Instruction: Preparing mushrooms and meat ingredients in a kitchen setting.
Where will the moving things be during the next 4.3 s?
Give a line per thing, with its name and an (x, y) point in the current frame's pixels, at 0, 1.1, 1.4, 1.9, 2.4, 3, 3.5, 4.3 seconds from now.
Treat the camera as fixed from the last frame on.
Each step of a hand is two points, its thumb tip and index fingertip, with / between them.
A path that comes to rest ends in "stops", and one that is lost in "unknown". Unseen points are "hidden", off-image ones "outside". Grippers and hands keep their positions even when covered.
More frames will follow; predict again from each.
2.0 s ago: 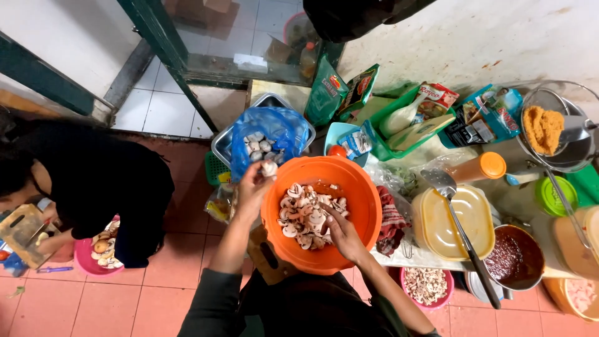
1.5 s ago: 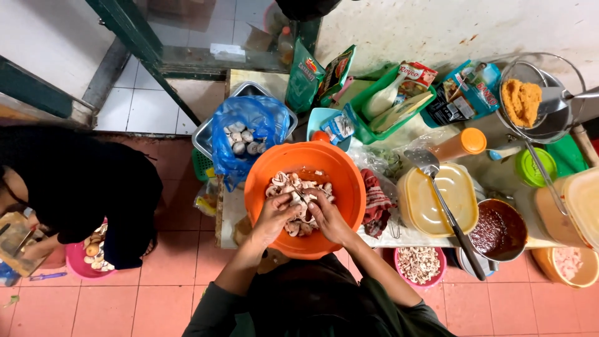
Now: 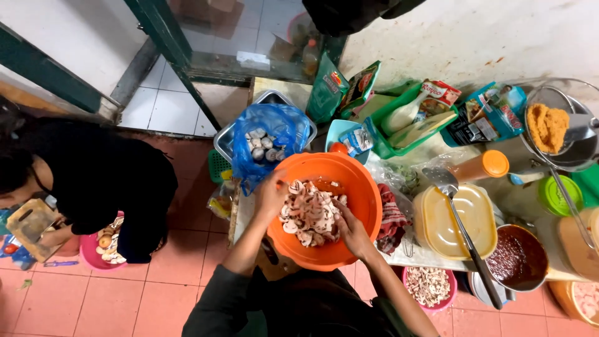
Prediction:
small paring knife: (336, 213) (307, 202) (319, 214) (320, 215) (318, 211) (326, 208) (314, 216) (331, 204)
white button mushroom: (282, 187) (301, 202) (310, 210) (307, 206) (310, 208) (307, 207) (305, 209) hidden
left hand: (288, 184)/(288, 170) (306, 208)/(301, 188) (317, 223)/(312, 203) (315, 216)/(308, 192) (313, 219)/(313, 203) (306, 213)/(305, 198) (309, 213)/(307, 200) (282, 155)/(284, 149)
right hand: (337, 217)/(331, 203) (318, 213)/(312, 193) (323, 223)/(319, 204) (327, 226)/(321, 207) (325, 218)/(318, 204) (333, 217)/(330, 199) (322, 225)/(314, 210) (339, 215)/(333, 208)

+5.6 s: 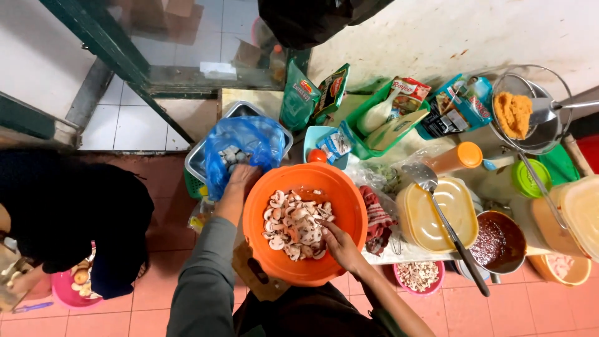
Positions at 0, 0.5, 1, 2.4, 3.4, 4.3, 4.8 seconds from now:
small paring knife: (316, 223) (328, 227) (320, 235) (309, 243) (315, 240) (317, 241) (311, 243)
handful of white mushrooms: hidden (222, 171) (303, 239) (309, 247) (305, 239) (304, 237) (300, 233)
left hand: (248, 165)/(249, 166) (221, 175)/(216, 163) (303, 236)/(296, 219) (317, 250)/(314, 241) (311, 242)/(302, 228) (311, 245)/(299, 226) (306, 243)/(297, 229)
right hand: (326, 230)/(318, 224) (334, 234)/(323, 226) (332, 247)/(320, 227) (326, 252)/(313, 238) (329, 249)/(317, 232) (329, 252)/(314, 235) (323, 251)/(309, 238)

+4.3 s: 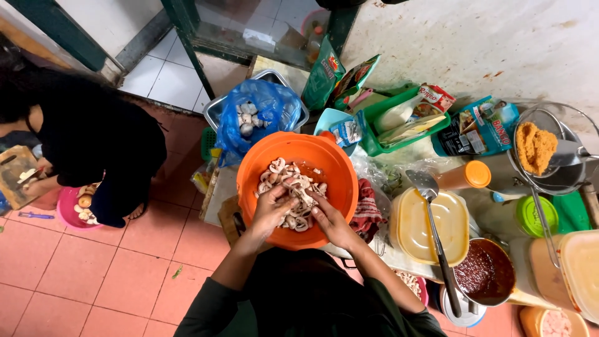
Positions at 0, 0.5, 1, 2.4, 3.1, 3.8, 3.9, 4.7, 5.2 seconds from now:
small paring knife: (306, 197) (300, 197) (306, 197) (310, 195) (300, 192) (309, 183) (308, 188) (298, 171) (302, 193)
white button mushroom: hidden hidden hidden hidden hidden hidden (253, 118) (283, 168) (298, 192)
left hand: (299, 199)/(293, 182) (296, 203)/(291, 189) (299, 202)/(296, 189) (300, 197)/(296, 183) (295, 195)/(290, 183) (253, 128)/(256, 118) (255, 125)/(258, 121) (288, 173)/(282, 156) (298, 198)/(296, 187)
right hand: (314, 208)/(305, 191) (309, 206)/(299, 193) (306, 201)/(300, 192) (314, 201)/(307, 184) (307, 205)/(299, 187) (315, 196)/(311, 184) (311, 197)/(308, 185) (304, 188)/(300, 168) (307, 198)/(301, 184)

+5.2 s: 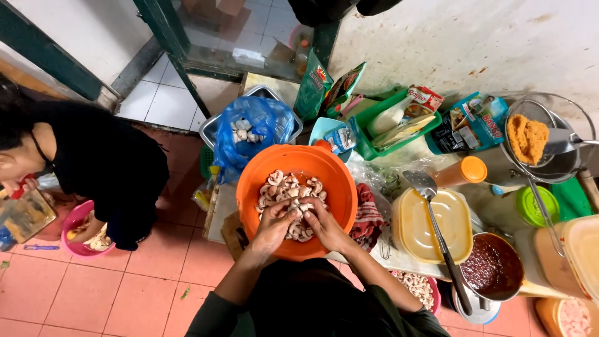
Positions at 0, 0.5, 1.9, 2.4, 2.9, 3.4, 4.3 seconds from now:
small paring knife: (299, 208) (300, 203) (316, 194) (311, 188) (306, 184) (301, 198) (302, 207)
handful of white mushrooms: hidden hidden hidden (250, 129) (254, 147) (293, 196) (292, 204)
left hand: (296, 213)/(294, 202) (292, 210)/(287, 197) (254, 147)/(251, 133) (261, 136)/(260, 132) (263, 153)/(256, 138) (298, 202)/(291, 185) (299, 208)/(295, 198)
right hand: (304, 213)/(297, 199) (309, 213)/(302, 196) (320, 202)/(317, 190) (319, 199)/(315, 188) (316, 197)/(311, 186) (306, 210)/(300, 187) (309, 215)/(300, 199)

